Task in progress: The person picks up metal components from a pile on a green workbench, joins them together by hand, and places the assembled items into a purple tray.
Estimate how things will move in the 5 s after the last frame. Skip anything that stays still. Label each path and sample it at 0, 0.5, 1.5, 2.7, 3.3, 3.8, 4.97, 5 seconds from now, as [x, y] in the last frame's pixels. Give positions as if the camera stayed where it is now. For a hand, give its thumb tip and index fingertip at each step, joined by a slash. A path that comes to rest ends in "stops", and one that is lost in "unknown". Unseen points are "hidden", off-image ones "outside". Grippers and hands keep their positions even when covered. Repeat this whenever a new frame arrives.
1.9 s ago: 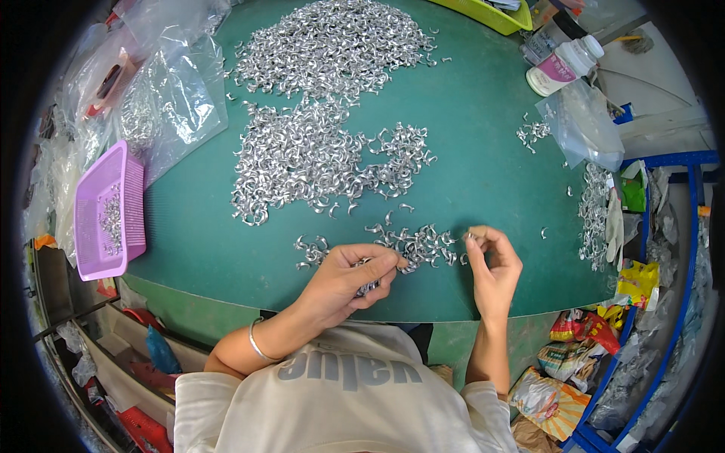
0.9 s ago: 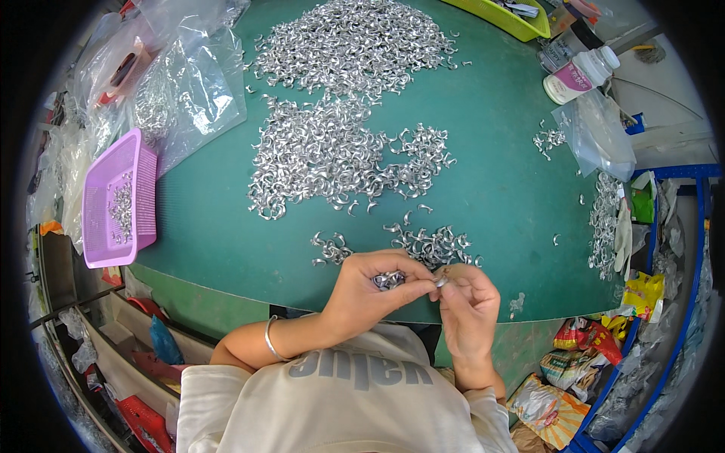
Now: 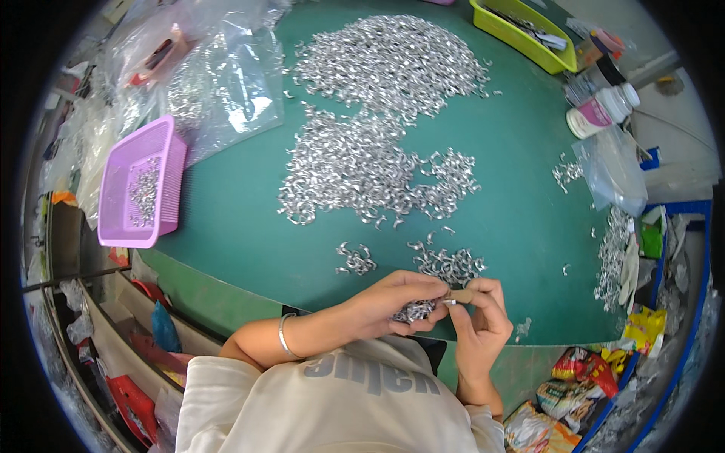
handful of curved silver metal pieces: [415, 310] [407, 309] [401, 318] [397, 319] [387, 306] [386, 313] [386, 304] [385, 307]
curved silver metal piece: [450, 301] [440, 295] [445, 303] [439, 301] [426, 283] [427, 290] [429, 303] [429, 304]
curved silver metal piece: hidden hidden hidden hidden [460, 240] [451, 294] [433, 299] [434, 299]
left hand: [444, 288]/[448, 306] [437, 275]/[442, 301] [437, 291]/[435, 315] [433, 296]/[436, 317] [418, 272]/[414, 297] [418, 276]/[412, 307] [427, 312]/[421, 300] [426, 313]/[422, 300]
right hand: [449, 305]/[457, 294] [440, 296]/[450, 286] [441, 301]/[451, 290] [439, 299]/[441, 292] [463, 244]/[464, 238] [446, 302]/[454, 285] [431, 306]/[438, 290] [430, 307]/[438, 290]

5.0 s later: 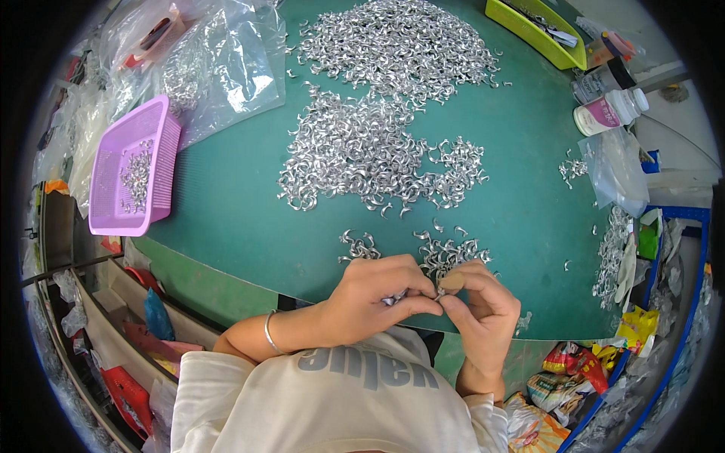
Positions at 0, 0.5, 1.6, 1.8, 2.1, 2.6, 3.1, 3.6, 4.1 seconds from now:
handful of curved silver metal pieces: [392, 299] [393, 289] [403, 282] [386, 269] [331, 243] [299, 231] [323, 47] hidden hidden
left hand: [434, 307]/[430, 293] [430, 309]/[430, 290] [420, 241]/[435, 260] [401, 226]/[411, 251] [334, 197]/[343, 220] [306, 182]/[313, 197] [323, 29]/[324, 30] [226, 29]/[225, 31] [206, 55]/[206, 53]
right hand: [437, 300]/[446, 283] [442, 300]/[446, 281] [429, 278]/[437, 265] [392, 295]/[389, 272] outside outside unknown

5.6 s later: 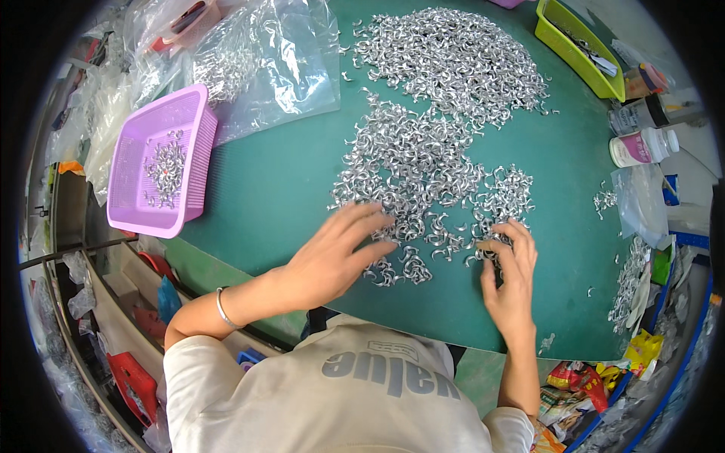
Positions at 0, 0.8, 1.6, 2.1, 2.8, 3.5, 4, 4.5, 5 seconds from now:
curved silver metal piece: hidden hidden hidden hidden hidden hidden [410, 219] [446, 246] [447, 244]
left hand: [363, 268]/[393, 249] [393, 267]/[421, 225] [367, 242]/[385, 197] [370, 280]/[401, 258] [352, 270]/[371, 233] [357, 266]/[377, 237] [364, 277]/[387, 258] [389, 220]/[389, 210] [397, 235]/[399, 226]
right hand: [475, 266]/[475, 245] [439, 244]/[439, 206] [485, 245]/[484, 221] [433, 251]/[427, 214] [461, 261]/[461, 237] [431, 242]/[431, 224] [422, 228]/[423, 215] [451, 239]/[440, 233] [459, 238]/[437, 227]

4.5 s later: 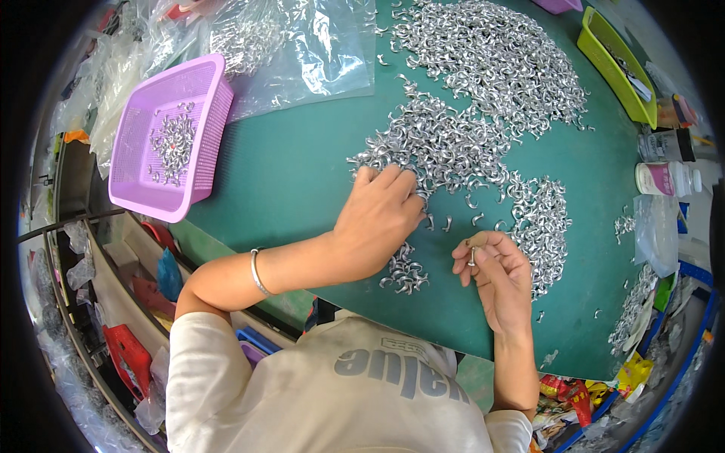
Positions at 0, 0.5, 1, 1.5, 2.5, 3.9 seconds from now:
curved silver metal piece: [472, 257] [473, 255] [474, 266] [507, 266] [499, 310] [475, 315]
curved silver metal piece: hidden [435, 233] [454, 263] [468, 255] hidden hidden
left hand: [414, 221]/[415, 211] [424, 240]/[427, 231] [439, 268]/[447, 260] [430, 274]/[452, 260] [480, 317]/[505, 293] [460, 316]/[470, 304]
right hand: [478, 250]/[468, 243] [486, 250]/[465, 235] [473, 272]/[463, 245] [507, 265]/[509, 252] [510, 310]/[512, 286] [479, 324]/[488, 312]

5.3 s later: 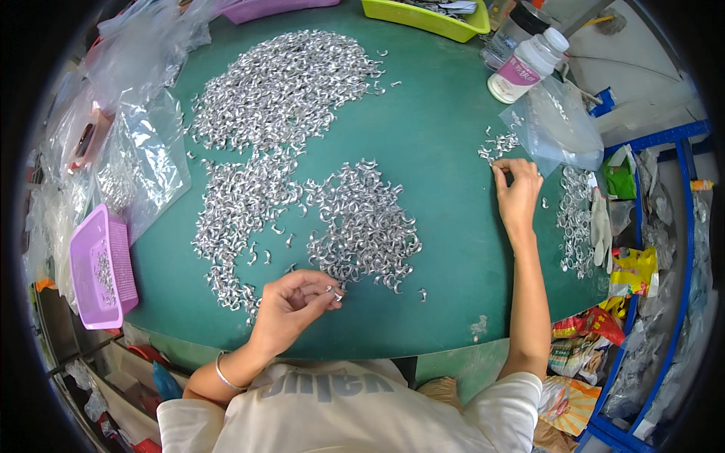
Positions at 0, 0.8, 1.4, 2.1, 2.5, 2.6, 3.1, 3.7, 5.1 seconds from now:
curved silver metal piece: [335, 293] [288, 326] [243, 328] [233, 328] [123, 285] hidden hidden hidden hidden
curved silver metal piece: hidden hidden [355, 271] [360, 266] [367, 260] [363, 260] [499, 170] [492, 161] hidden
left hand: [329, 296]/[334, 284] [282, 331]/[280, 319] [239, 335]/[236, 325] [226, 332]/[218, 322] [119, 297]/[117, 292] [100, 291]/[93, 286] [204, 259]/[196, 241] [240, 249]/[237, 228] [287, 298]/[290, 275]
right hand: [500, 170]/[502, 166] [365, 278]/[361, 265] [358, 273]/[355, 265] [366, 267]/[362, 262] [378, 262]/[372, 253] [373, 262]/[366, 254] [500, 181]/[505, 167] [499, 167]/[499, 159] [459, 221]/[463, 199]

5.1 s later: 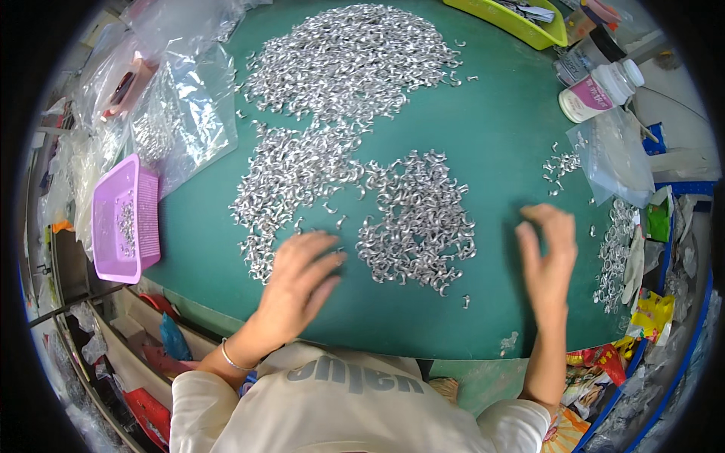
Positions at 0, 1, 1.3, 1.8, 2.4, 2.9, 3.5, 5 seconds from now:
curved silver metal piece: hidden [405, 272] [385, 292] [570, 181] hidden hidden hidden hidden
left hand: [329, 279]/[339, 256] [351, 244]/[354, 238] [365, 307]/[370, 295] [378, 267]/[398, 229] [362, 232]/[381, 216] [330, 227]/[344, 216] [373, 298]/[386, 282] [390, 345]/[391, 332]
right hand: [520, 234]/[529, 214] [404, 282]/[405, 261] [385, 298]/[386, 279] [565, 186]/[568, 180] [455, 271]/[456, 259] [450, 262]/[456, 255] [456, 261]/[461, 249] [407, 340]/[401, 324]

